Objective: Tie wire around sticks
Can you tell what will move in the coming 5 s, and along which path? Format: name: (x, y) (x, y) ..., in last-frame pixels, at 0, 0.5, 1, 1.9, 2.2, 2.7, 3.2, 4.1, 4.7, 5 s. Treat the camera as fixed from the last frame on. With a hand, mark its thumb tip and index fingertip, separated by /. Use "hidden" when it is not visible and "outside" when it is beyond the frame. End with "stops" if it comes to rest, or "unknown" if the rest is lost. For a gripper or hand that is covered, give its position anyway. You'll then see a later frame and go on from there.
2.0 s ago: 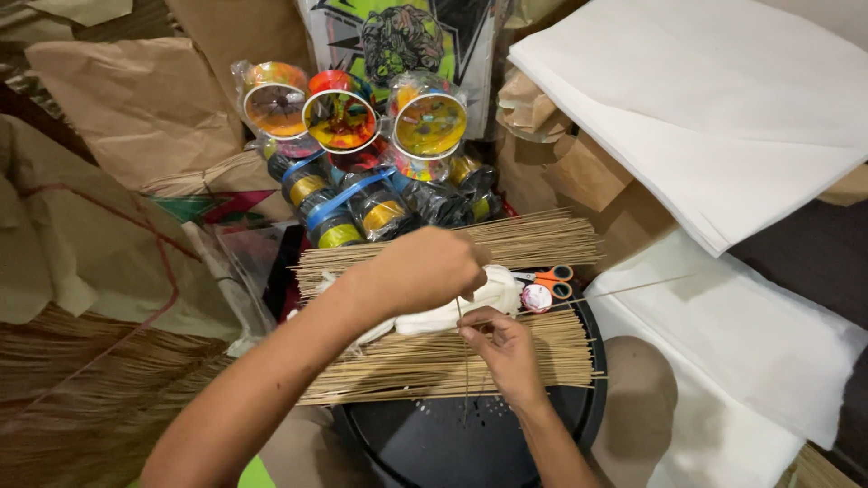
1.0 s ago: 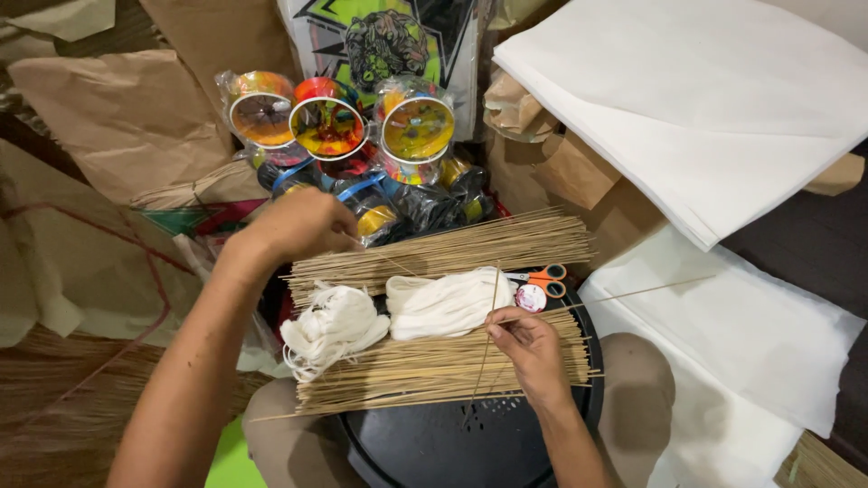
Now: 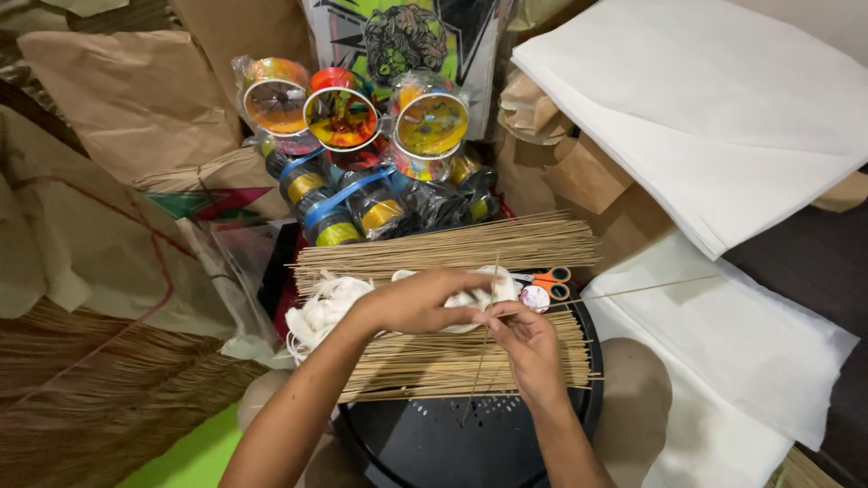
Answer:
crossed thin bamboo sticks: (488, 314) (493, 320) (498, 327) (539, 304) (561, 296) (558, 298) (539, 301) (482, 309) (450, 326) (448, 337)
thin white thread: hidden (490, 314) (476, 320) (495, 319) hidden hidden hidden (477, 328) hidden hidden
left hand: (486, 319)/(504, 283) (488, 308)/(480, 312) (463, 312)/(464, 314) (463, 337)/(468, 332) (358, 250)/(392, 240) (300, 225)/(312, 225) (473, 313)/(478, 292) (468, 343)/(477, 340) (444, 314)/(444, 318) (455, 292)/(448, 289)
right hand: (488, 321)/(487, 314) (492, 327)/(492, 320) (494, 335)/(499, 330) (535, 307)/(538, 304) (556, 303)/(559, 301) (555, 305)/(558, 301) (535, 308)/(538, 304) (480, 313)/(484, 309) (448, 328)/(453, 324) (445, 341)/(448, 339)

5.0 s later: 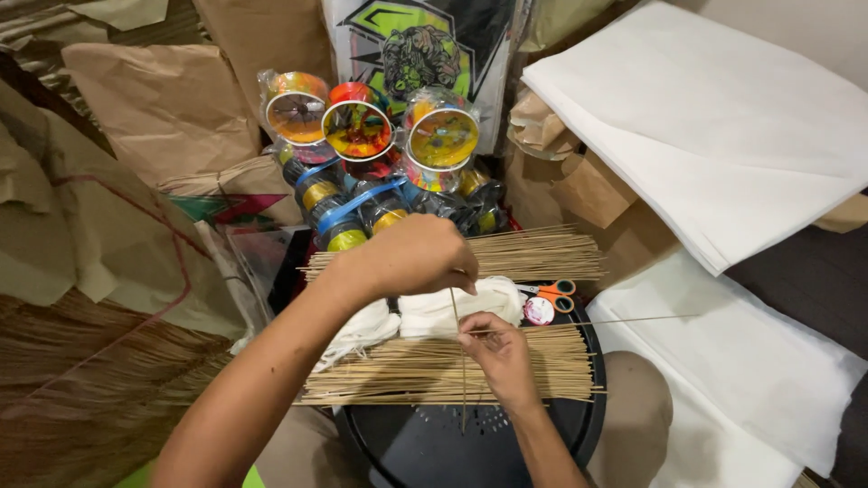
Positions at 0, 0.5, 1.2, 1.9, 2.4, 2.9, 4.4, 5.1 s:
crossed thin bamboo sticks: (460, 332) (469, 340) (572, 304) (592, 288) (580, 293) (549, 295) (501, 309) (503, 345)
left hand: (469, 286)/(461, 283) (444, 274)/(442, 272) (340, 262)/(343, 256) (393, 283)/(395, 255) (350, 216)/(363, 225) (466, 292)/(459, 229) (499, 318)/(494, 324) (477, 263)/(474, 263)
right hand: (457, 335)/(459, 334) (466, 346)/(470, 343) (574, 312)/(579, 307) (589, 295)/(596, 289) (578, 300)/(584, 295) (546, 301)/(551, 297) (494, 312)/(501, 307) (501, 349)/(508, 348)

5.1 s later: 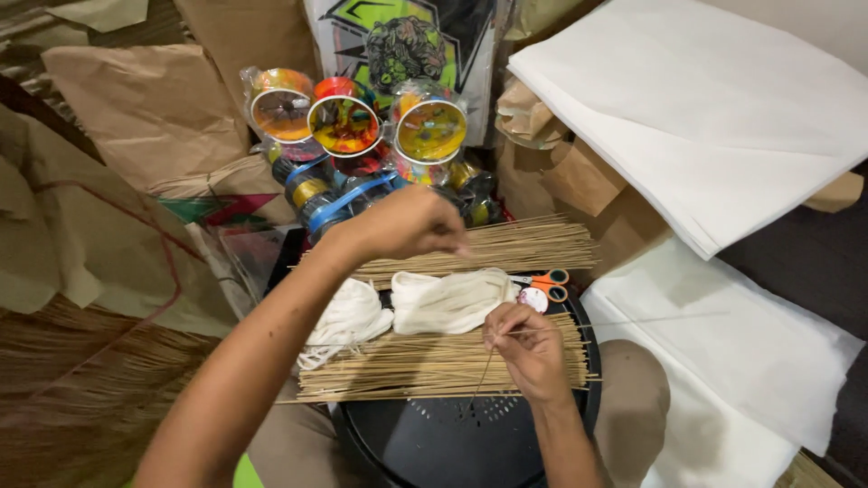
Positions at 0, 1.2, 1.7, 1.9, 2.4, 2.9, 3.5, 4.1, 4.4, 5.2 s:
crossed thin bamboo sticks: (495, 335) (528, 298) (559, 289) (579, 273) (590, 276) (578, 275) (504, 298) (500, 305) (501, 294) (465, 329)
thin white thread: hidden hidden hidden hidden hidden hidden hidden (487, 311) (495, 325) (468, 297)
left hand: (467, 254)/(464, 253) (425, 303)/(433, 243) (463, 333)/(472, 344) (417, 331)/(427, 327) (261, 185)/(270, 186) (375, 260)/(364, 220) (492, 310)/(497, 284) (483, 316)/(485, 323) (484, 338)/(491, 337) (473, 270)/(468, 271)
right hand: (494, 339)/(500, 338) (526, 302)/(533, 298) (553, 295)/(559, 290) (574, 281)/(583, 275) (585, 282)/(595, 277) (574, 280)/(583, 275) (503, 303)/(508, 300) (498, 310)/(503, 303) (499, 300)/(504, 293) (462, 336)/(469, 329)

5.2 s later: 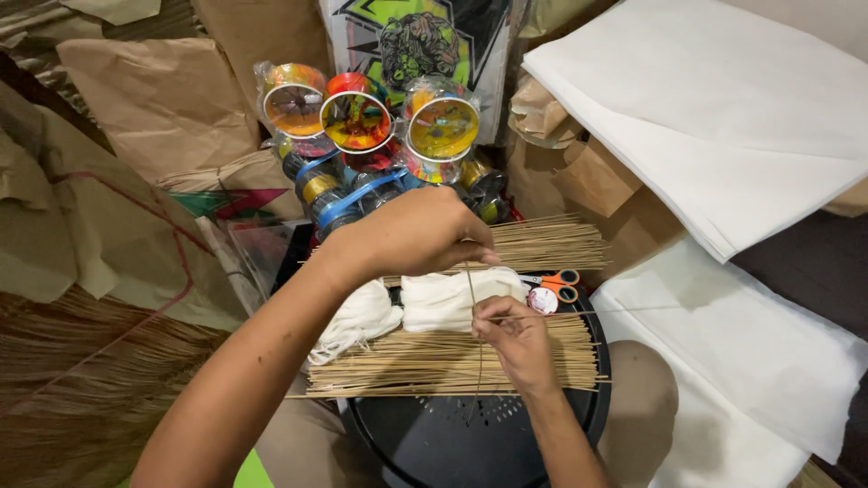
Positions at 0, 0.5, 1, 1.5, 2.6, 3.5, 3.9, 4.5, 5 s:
crossed thin bamboo sticks: (477, 319) (516, 325) (561, 306) (559, 294) (518, 298) (505, 299) (503, 293) (480, 279) (477, 276)
thin white thread: (484, 285) hidden hidden hidden (496, 306) (500, 304) (497, 296) (474, 280) (471, 277)
left hand: (490, 257)/(485, 259) (448, 268)/(445, 279) (333, 234)/(341, 230) (372, 268)/(393, 202) (483, 307)/(490, 318) (507, 309)/(505, 289) (492, 306)/(496, 302) (472, 288)/(473, 284) (469, 282)/(470, 285)
right hand: (475, 325)/(482, 318) (510, 331)/(519, 327) (558, 312)/(569, 312) (557, 300)/(566, 294) (514, 303)/(519, 298) (505, 304)/(510, 297) (501, 297)/(508, 291) (481, 282)/(484, 269) (478, 278)/(478, 265)

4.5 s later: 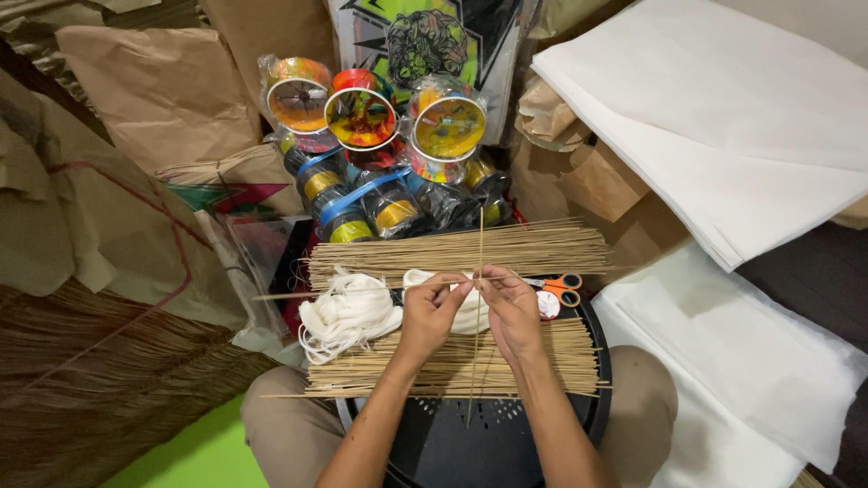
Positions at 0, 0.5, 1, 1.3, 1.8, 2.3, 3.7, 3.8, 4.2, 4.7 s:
thin white thread: (473, 282) (470, 279) (472, 278) (474, 282) (476, 277) (478, 273) (462, 257) (460, 262) (443, 275) (418, 270)
left hand: (471, 289)/(472, 286) (468, 284)/(469, 287) (471, 281)/(465, 296) (473, 290)/(474, 289) (470, 274)/(466, 278) (481, 261)/(471, 258) (456, 244)/(456, 236) (447, 250)/(447, 243) (415, 270)/(417, 266) (384, 266)/(387, 269)
right hand: (480, 284)/(483, 270) (477, 280)/(477, 266) (479, 277)/(478, 266) (478, 275)/(478, 264) (469, 282)/(471, 271) (468, 292)/(470, 281) (474, 299)/(474, 288) (477, 295)/(478, 285) (478, 290)/(479, 281) (480, 285)/(481, 276)

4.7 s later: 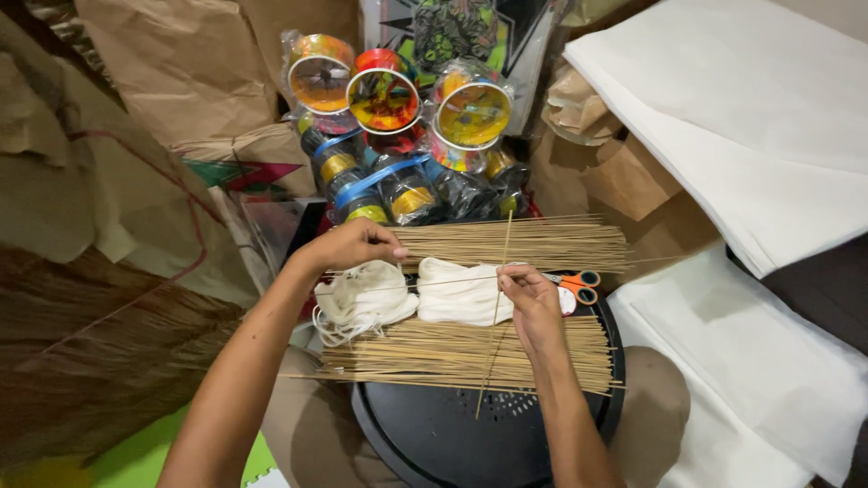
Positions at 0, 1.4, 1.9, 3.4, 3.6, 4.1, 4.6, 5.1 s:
thin white thread: (441, 262) hidden hidden (500, 280) (500, 283) stops
left hand: (407, 256)/(409, 259) (328, 263)/(330, 259) (507, 288)/(509, 286) (488, 282)/(497, 288) (486, 285)/(494, 290) (494, 292)/(488, 268) (490, 284)/(494, 281) (490, 284)/(493, 284)

